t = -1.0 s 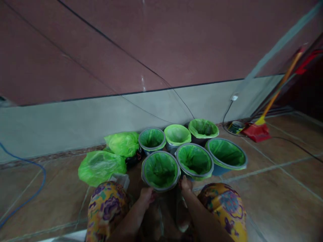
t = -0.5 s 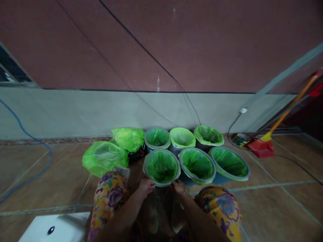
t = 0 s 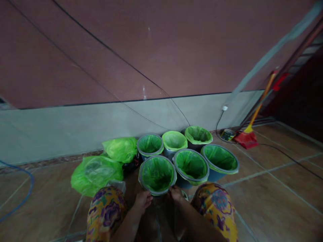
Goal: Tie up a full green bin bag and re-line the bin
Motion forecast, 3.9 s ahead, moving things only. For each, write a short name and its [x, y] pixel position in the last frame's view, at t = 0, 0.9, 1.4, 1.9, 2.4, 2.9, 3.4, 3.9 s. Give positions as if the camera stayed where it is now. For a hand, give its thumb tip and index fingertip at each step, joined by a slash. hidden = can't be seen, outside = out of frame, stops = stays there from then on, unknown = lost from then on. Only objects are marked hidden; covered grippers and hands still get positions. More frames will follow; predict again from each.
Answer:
left hand: [152, 190]/[150, 193] [150, 196]/[150, 196] [148, 173]/[147, 172] [158, 151]/[157, 149] [157, 152]/[157, 149] [160, 151]/[161, 148] [157, 155]/[158, 153] [155, 158]/[156, 156]
right hand: [169, 186]/[168, 187] [171, 182]/[171, 186] [190, 150]/[189, 149] [171, 148]/[169, 149] [179, 142]/[179, 140] [197, 141]/[196, 141] [182, 147]/[183, 147] [182, 147]/[183, 148]

